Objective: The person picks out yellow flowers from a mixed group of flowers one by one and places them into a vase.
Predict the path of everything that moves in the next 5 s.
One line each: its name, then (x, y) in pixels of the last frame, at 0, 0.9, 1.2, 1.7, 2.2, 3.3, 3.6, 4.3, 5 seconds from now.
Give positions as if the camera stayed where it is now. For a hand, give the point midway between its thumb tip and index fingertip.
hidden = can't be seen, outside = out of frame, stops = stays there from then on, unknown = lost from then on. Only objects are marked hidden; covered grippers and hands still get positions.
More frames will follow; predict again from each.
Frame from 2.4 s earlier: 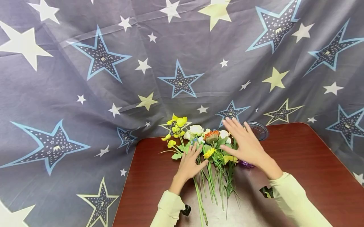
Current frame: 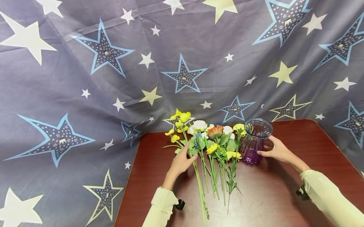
branching yellow poppy stem: (187, 141) (187, 141) (187, 141) (187, 141) (189, 149) stops
left hand: (188, 146) (184, 151) (187, 156) (189, 163) (192, 166) (193, 167) (194, 168) (193, 168) (192, 164)

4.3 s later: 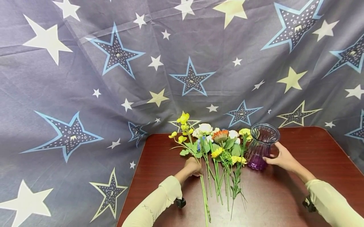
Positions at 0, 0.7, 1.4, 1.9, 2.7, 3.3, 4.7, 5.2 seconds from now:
branching yellow poppy stem: (194, 154) (194, 152) (194, 147) (191, 140) (194, 132) (191, 128) (192, 116) (198, 102)
left hand: (197, 171) (196, 167) (194, 161) (192, 152) (192, 143) (188, 137) (192, 125) (199, 112)

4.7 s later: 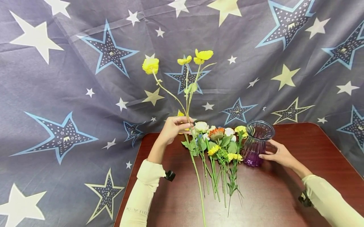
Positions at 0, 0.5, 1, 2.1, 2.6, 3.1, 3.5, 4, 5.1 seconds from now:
branching yellow poppy stem: (188, 114) (194, 101) (204, 90) (233, 83) (246, 87) (253, 92) (255, 100) (259, 105) (265, 112)
left hand: (188, 124) (195, 111) (206, 100) (235, 92) (246, 98) (251, 103) (253, 110) (255, 118) (256, 127)

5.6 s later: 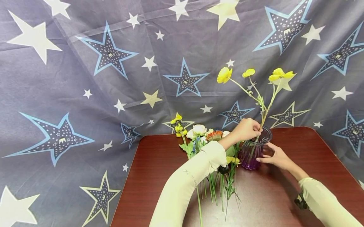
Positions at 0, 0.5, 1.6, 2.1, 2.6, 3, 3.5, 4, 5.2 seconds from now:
branching yellow poppy stem: (264, 117) (266, 120) (266, 126) (268, 125) (267, 124) (265, 121) stops
left hand: (255, 132) (256, 135) (253, 137) (254, 137) (254, 136) (255, 133) (250, 126) (239, 125) (225, 149)

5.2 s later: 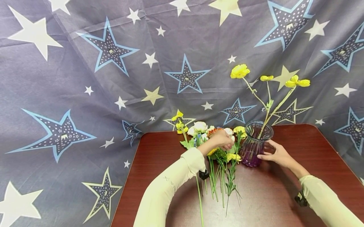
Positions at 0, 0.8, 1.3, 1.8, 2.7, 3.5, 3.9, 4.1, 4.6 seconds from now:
pale yellow carnation: (238, 146) (238, 146) (238, 146) (238, 146) (237, 145) (235, 145) (233, 138) (230, 134) (226, 122)
left hand: (226, 146) (230, 152) (231, 154) (231, 155) (231, 157) (229, 152) (225, 147) (223, 142) (220, 131)

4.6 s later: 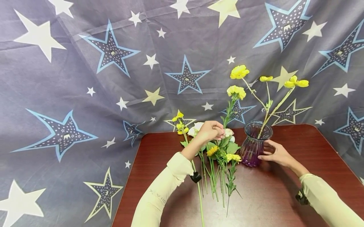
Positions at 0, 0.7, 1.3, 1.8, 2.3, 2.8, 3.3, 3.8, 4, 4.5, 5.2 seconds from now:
pale yellow carnation: (226, 121) (225, 108) (226, 98) (230, 93) (231, 92) (232, 87) (239, 78) (245, 79) (247, 83) (252, 92) (252, 105)
left hand: (220, 131) (220, 118) (220, 108) (223, 102) (224, 101) (225, 96) (232, 86) (238, 86) (241, 89) (245, 98) (246, 111)

